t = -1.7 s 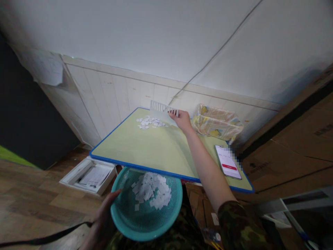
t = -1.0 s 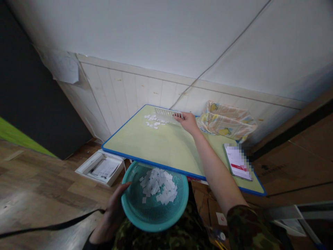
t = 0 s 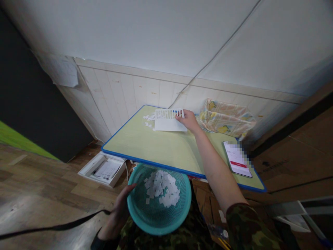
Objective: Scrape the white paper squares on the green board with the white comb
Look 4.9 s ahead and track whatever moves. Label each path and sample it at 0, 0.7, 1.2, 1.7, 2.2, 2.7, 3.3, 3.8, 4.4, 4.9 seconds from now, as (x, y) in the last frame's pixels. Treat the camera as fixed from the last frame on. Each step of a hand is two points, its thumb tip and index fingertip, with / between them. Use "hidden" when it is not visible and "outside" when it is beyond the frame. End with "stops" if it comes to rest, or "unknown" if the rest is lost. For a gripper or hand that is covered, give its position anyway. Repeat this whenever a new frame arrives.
white slotted plastic comb: (170, 121) (175, 121) stops
left hand: (138, 186)/(139, 186) (138, 186)/(140, 184) (137, 186)/(139, 184) (135, 188)/(136, 180) (138, 186)/(140, 185) (138, 186)/(141, 184) (138, 186)/(143, 181) stops
right hand: (178, 117)/(179, 115) (183, 117)/(183, 115) stops

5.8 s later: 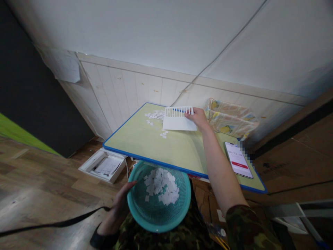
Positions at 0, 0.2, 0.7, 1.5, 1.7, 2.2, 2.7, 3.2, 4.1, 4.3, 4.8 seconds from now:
white slotted plastic comb: (180, 119) (178, 121) (178, 122) (177, 123) (177, 125) (175, 125) (174, 126) (166, 124) (172, 123) (168, 125) (184, 121)
small cluster of white paper squares: (164, 134) (163, 135) (163, 138) (163, 139) stops
right hand: (186, 115)/(186, 114) (185, 116)/(184, 115) (184, 117)/(185, 116) (183, 119)/(183, 117) (184, 120)/(183, 118) (182, 120)/(181, 117) (180, 121)/(179, 118) (173, 121)/(173, 118) (179, 119)/(178, 117) (175, 121)/(174, 118) (191, 117)/(190, 115)

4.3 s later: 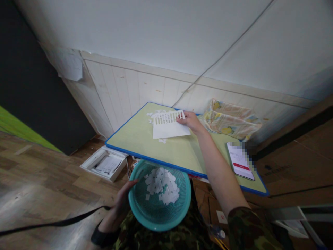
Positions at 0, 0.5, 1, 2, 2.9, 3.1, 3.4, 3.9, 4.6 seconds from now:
white slotted plastic comb: (170, 125) (186, 121) (183, 122) (190, 123) (181, 124) (176, 127) (175, 132) (174, 135) (171, 149)
small cluster of white paper squares: (163, 141) (163, 141) (163, 141) (163, 141) (163, 141) (164, 142) (164, 146) (164, 148) hidden
left hand: (140, 181)/(145, 176) (139, 182)/(143, 177) (137, 183)/(138, 180) (137, 184)/(139, 177) (136, 185)/(138, 177) (138, 183)/(140, 179) stops
right hand: (177, 121)/(177, 118) (193, 117)/(192, 116) (190, 118)/(189, 116) (195, 119)/(194, 117) (190, 123)/(188, 120) (185, 126)/(184, 122) (185, 132)/(185, 127) (185, 137)/(188, 133) (182, 152)/(187, 149)

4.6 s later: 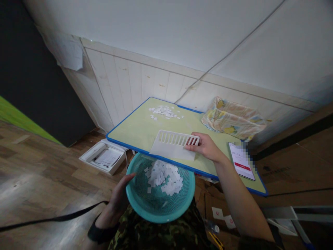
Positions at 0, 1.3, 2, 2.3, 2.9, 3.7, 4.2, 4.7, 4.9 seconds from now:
white slotted plastic comb: (174, 145) (167, 130) (180, 123) (171, 125) (172, 111) (177, 112) (185, 115) (178, 117) (176, 119)
teal plastic basket: (160, 187) (163, 202) (163, 201) (163, 200) stops
left hand: (137, 176)/(141, 175) (143, 179)/(145, 178) (143, 178)/(149, 177) (143, 178)/(147, 174) (138, 177)/(143, 172) (141, 176)/(147, 174) (141, 177)/(146, 172) (139, 178)/(144, 174) (134, 185)/(137, 179)
right hand: (186, 149)/(191, 146) (180, 144)/(174, 135) (187, 136)/(184, 133) (181, 136)/(178, 134) (179, 115)/(179, 115) (186, 116)/(186, 116) (191, 116)/(192, 116) (186, 118)/(187, 117) (185, 119)/(185, 119)

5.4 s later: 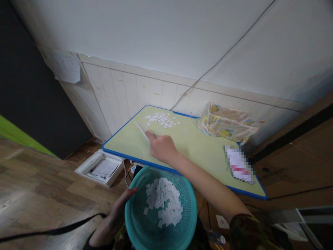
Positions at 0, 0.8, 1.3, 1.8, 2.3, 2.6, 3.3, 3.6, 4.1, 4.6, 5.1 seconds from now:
white slotted plastic comb: (143, 131) (151, 128) (160, 134) (186, 127) (196, 131) (197, 131) (184, 127) (183, 129) (181, 129) (185, 128) (186, 130)
right hand: (154, 142)/(148, 132) (144, 135)/(144, 131) (154, 144)/(152, 144) (191, 136)/(188, 133) (201, 135)/(199, 135) (201, 134)/(199, 134) (191, 128)/(191, 127) (191, 129)/(190, 127) (189, 130)/(189, 128) (192, 129)/(192, 126) (192, 130)/(192, 128)

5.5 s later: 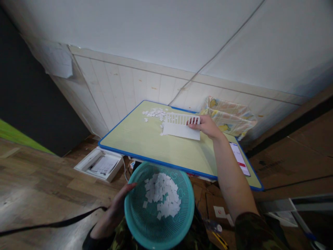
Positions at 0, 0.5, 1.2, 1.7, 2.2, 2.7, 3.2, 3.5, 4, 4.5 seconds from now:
white slotted plastic comb: (182, 127) (186, 127) (185, 132) (180, 142) (179, 134) (178, 139) (179, 137) (180, 138) (180, 141) (180, 141)
teal plastic basket: (159, 205) (157, 201) (156, 196) (157, 196) (157, 196) (157, 197) stops
left hand: (136, 186)/(139, 184) (134, 184)/(137, 183) stops
right hand: (189, 127)/(188, 125) (194, 128)/(192, 125) (194, 133)/(191, 130) (191, 140)/(187, 138) (188, 133)/(185, 129) (188, 138)/(185, 135) (189, 136)/(186, 133) (189, 137)/(186, 133) (190, 139)/(186, 137) (190, 139)/(187, 136)

